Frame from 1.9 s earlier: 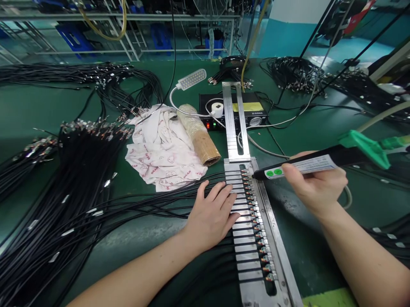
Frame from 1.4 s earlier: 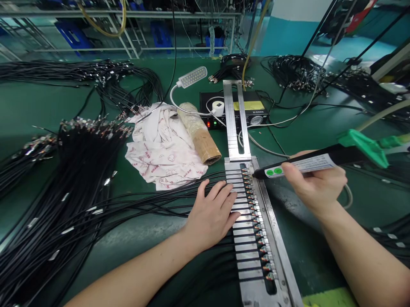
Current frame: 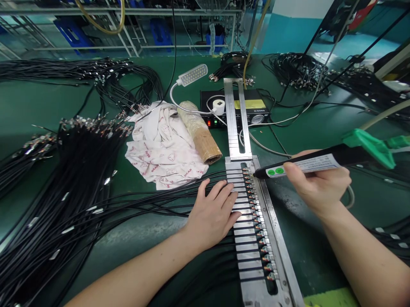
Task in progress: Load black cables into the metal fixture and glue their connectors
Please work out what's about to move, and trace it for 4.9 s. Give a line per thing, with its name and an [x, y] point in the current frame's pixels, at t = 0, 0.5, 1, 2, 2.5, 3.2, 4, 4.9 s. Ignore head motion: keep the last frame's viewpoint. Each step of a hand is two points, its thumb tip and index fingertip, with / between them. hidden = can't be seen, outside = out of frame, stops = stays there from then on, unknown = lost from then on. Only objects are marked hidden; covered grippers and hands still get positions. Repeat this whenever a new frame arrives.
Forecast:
black glue dispenser pen with green cap: [322, 161] [364, 162] [351, 194] [342, 194] [342, 194] [344, 195] [348, 203] [347, 202]
right hand: [284, 161]/[289, 165] [313, 157]/[314, 161] [308, 188]/[314, 182] [302, 186]/[306, 182] [303, 188]/[309, 183] [304, 188]/[308, 184] [305, 194]/[311, 189] [304, 194]/[309, 191]

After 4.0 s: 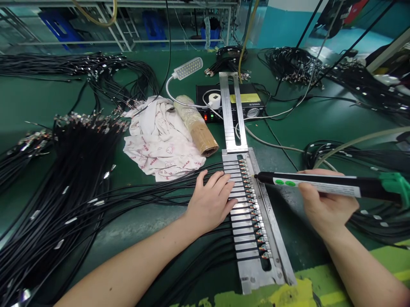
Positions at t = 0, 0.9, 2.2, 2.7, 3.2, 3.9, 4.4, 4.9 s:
black glue dispenser pen with green cap: [334, 184] [332, 184] [336, 189] [338, 190] [341, 191] stops
right hand: [296, 179]/[301, 175] [295, 179]/[299, 176] [296, 184]/[303, 180] [297, 185]/[305, 180] [297, 183]/[305, 178] [298, 187]/[306, 184] stops

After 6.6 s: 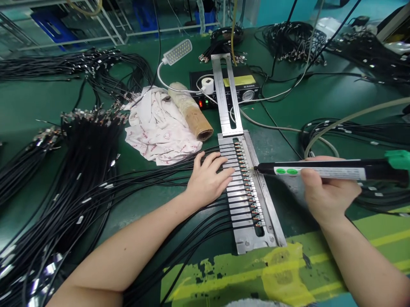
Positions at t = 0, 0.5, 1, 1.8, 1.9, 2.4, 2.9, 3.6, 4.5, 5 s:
black glue dispenser pen with green cap: [338, 170] [334, 169] [337, 170] [359, 173] [357, 174] [342, 173] [341, 173] [342, 174] [358, 177] [344, 175]
right hand: [300, 167]/[304, 164] [296, 166]/[301, 163] [298, 168]/[302, 166] [317, 169]/[323, 162] [316, 169]/[321, 164] [302, 170]/[306, 167] [303, 170]/[306, 167] [303, 170]/[306, 167] [316, 172]/[318, 170] [304, 173]/[308, 171]

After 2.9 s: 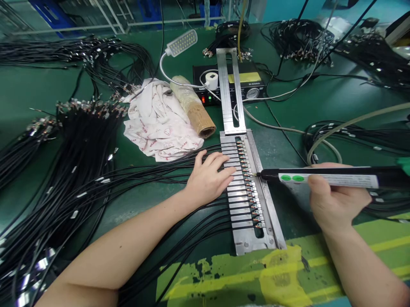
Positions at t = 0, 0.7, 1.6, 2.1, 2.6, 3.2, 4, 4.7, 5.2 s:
black glue dispenser pen with green cap: [348, 177] [349, 178] [366, 183] [351, 180] [352, 180] [353, 181] [357, 186] stops
right hand: [307, 172]/[311, 170] [307, 172]/[311, 170] [322, 175]/[323, 173] [308, 176]/[312, 173] [309, 175]/[314, 174] [311, 176]/[313, 176] [312, 180]/[317, 178] stops

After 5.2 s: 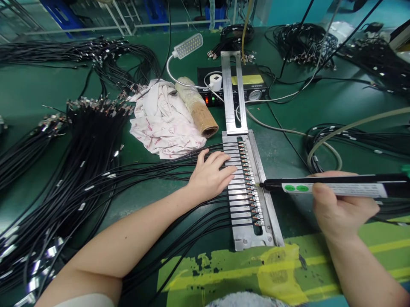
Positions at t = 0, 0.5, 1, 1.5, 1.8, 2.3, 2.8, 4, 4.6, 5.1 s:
black glue dispenser pen with green cap: [354, 186] [356, 186] [359, 189] [355, 187] [357, 188] [357, 188] [392, 192] [360, 190] [362, 191] [357, 188]
right hand: [312, 181]/[314, 180] [314, 178]/[318, 179] [314, 183]/[319, 180] [313, 182]/[316, 179] [313, 182]/[316, 180] [315, 183]/[316, 180] [338, 183]/[338, 180] [310, 184]/[311, 185] [313, 186]/[314, 189] [309, 183]/[313, 185]

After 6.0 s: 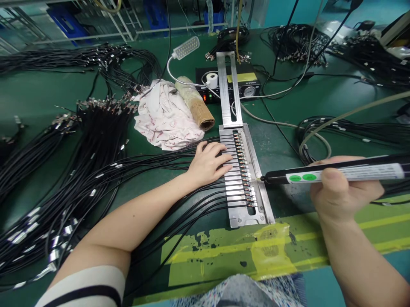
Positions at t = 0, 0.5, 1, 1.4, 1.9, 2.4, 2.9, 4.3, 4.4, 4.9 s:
black glue dispenser pen with green cap: [365, 169] [343, 169] [337, 169] [338, 169] [340, 169] [346, 170] [340, 170] [340, 171] [340, 171] [349, 171]
right hand: [321, 166]/[319, 168] [301, 168]/[305, 168] [296, 167]/[300, 168] [297, 169]/[301, 168] [298, 169]/[302, 167] [305, 168]/[307, 170] [301, 169]/[303, 169] [298, 170]/[302, 170] [298, 170]/[302, 169] [309, 169]/[310, 168]

